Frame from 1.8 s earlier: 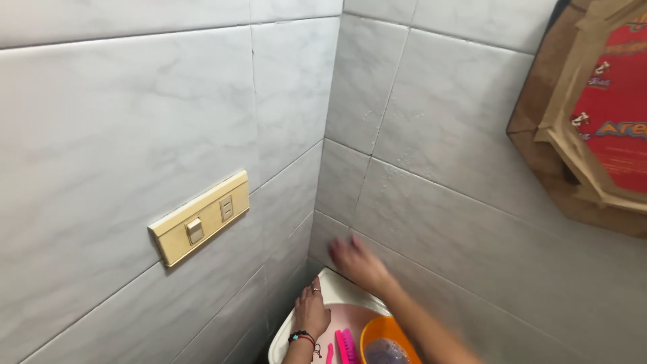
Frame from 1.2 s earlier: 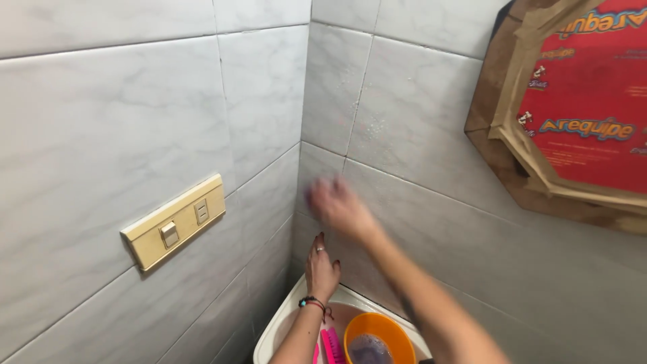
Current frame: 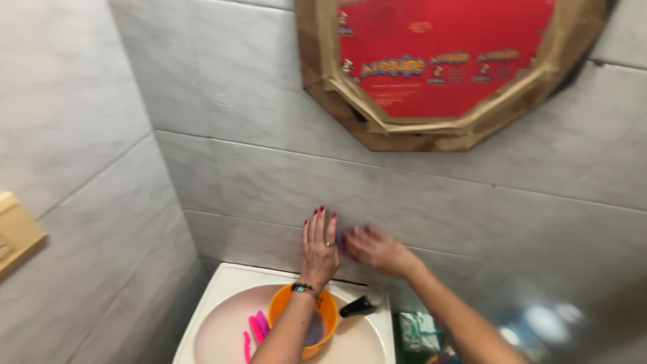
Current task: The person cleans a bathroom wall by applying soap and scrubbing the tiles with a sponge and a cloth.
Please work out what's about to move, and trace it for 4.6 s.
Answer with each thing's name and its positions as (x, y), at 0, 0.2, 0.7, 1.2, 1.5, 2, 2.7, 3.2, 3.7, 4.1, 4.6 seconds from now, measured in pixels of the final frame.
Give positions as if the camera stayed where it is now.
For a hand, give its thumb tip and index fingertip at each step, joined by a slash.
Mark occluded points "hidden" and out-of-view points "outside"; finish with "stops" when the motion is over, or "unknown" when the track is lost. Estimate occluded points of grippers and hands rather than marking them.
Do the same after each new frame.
purple cloth: (347, 243) (434, 219) (376, 235) (312, 236) (284, 275) (283, 272) (81, 317) outside hidden hidden hidden
left hand: (333, 241)/(334, 214) (336, 250)/(343, 223) (344, 232)/(341, 210) (286, 220)/(287, 220) (278, 227)/(279, 221) (276, 240)/(281, 232) outside/(13, 350) unknown
right hand: (366, 254)/(348, 245) (441, 232)/(443, 213) (384, 255)/(379, 228) (339, 223)/(328, 217) (324, 237)/(319, 230) (299, 248)/(262, 254) (80, 331)/(28, 295) outside unknown

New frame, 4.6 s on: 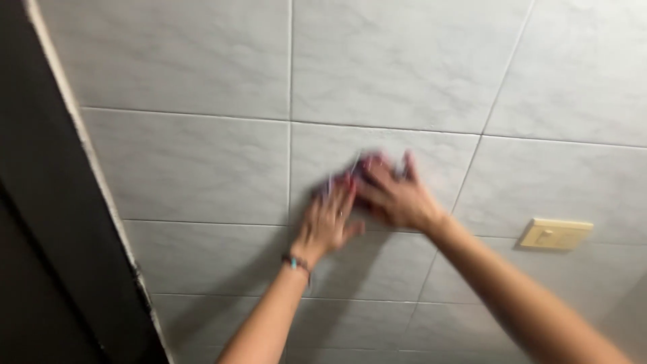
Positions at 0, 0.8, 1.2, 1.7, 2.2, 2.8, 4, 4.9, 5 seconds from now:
purple cloth: (362, 178) (367, 150) (431, 5) outside outside outside outside outside outside
left hand: (364, 225)/(351, 185) (365, 199)/(346, 144) (341, 118)/(305, 54) (335, 83)/(297, 14) (347, 34)/outside (355, 18)/outside (331, 28)/outside outside outside
right hand: (366, 208)/(353, 179) (360, 179)/(365, 142) (399, 50)/(425, 8) outside outside outside outside outside outside

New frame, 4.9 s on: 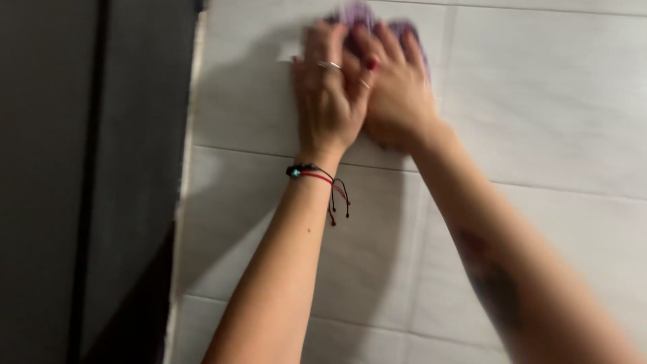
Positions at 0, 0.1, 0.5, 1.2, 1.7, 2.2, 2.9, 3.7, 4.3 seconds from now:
purple cloth: (374, 35) (360, 13) (483, 67) (562, 12) (463, 113) outside outside outside outside
left hand: (377, 66)/(340, 26) (369, 59)/(332, 16) (369, 101)/(325, 38) (485, 108)/(456, 53) (472, 115)/(442, 74) (434, 148)/(417, 109) (493, 167)/(469, 123) (531, 124)/(512, 73) (558, 87)/(531, 40)
right hand: (347, 90)/(337, 46) (326, 58)/(321, 21) (437, 60)/(439, 25) (522, 62)/(540, 18) (433, 155)/(436, 116) (564, 131)/(615, 107) (645, 188)/outside outside outside

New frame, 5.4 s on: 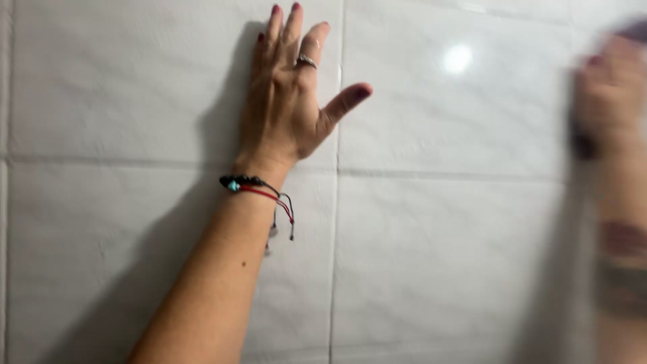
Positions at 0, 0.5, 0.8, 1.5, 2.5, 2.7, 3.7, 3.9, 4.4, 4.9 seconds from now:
purple cloth: (622, 56) (522, 84) (610, 184) (547, 221) (522, 264) (402, 282) (584, 233) (620, 281) (424, 241) (338, 226)
left hand: (374, 93)/(325, 14) (374, 122)/(332, 66) (383, 181)/(350, 126) (359, 211)/(329, 167) (430, 240)/(400, 198) (416, 237)/(390, 203) (443, 236)/(425, 212) (443, 236)/(426, 212) (411, 236)/(398, 205) (273, 229)/(257, 199)
right hand: (568, 63)/(582, 41) (480, 126)/(502, 85) (567, 177)/(603, 167) (489, 216)/(514, 199) (454, 297)/(473, 275) (377, 321)/(383, 284) (543, 253)/(571, 227) (585, 279)/(613, 262) (414, 280)/(421, 242) (317, 278)/(340, 243)

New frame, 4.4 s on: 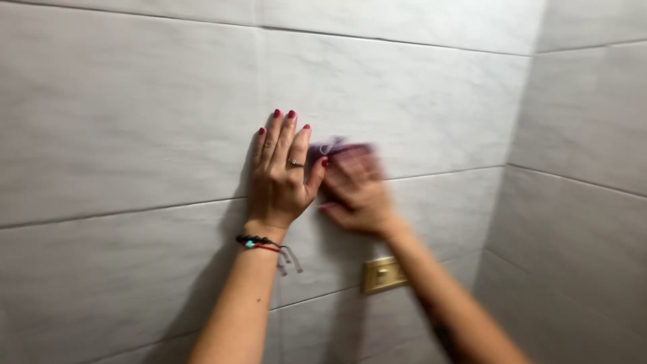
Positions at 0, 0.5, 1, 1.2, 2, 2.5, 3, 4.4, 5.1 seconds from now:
purple cloth: (342, 158) (244, 154) (349, 184) (68, 237) outside outside outside outside outside
left hand: (321, 157)/(304, 124) (155, 170)/(119, 136) (46, 236)/outside outside outside outside outside outside outside
right hand: (334, 197)/(338, 160) (230, 213)/(248, 174) (265, 215)/(284, 183) (41, 307)/(8, 273) outside outside outside outside outside

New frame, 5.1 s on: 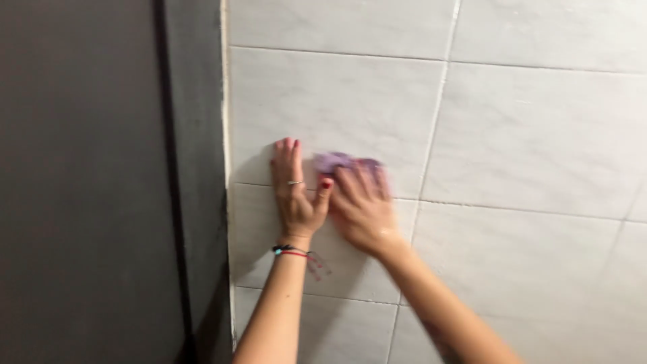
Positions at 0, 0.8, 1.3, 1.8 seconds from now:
purple cloth: (347, 167) (325, 255) (402, 288) (582, 319)
left hand: (329, 182)/(296, 143) (298, 221)/(272, 185) (415, 258)/(394, 214) (471, 310)/(466, 275)
right hand: (343, 203)/(337, 169) (316, 289)/(311, 261) (377, 312)/(376, 289) (548, 329)/(572, 313)

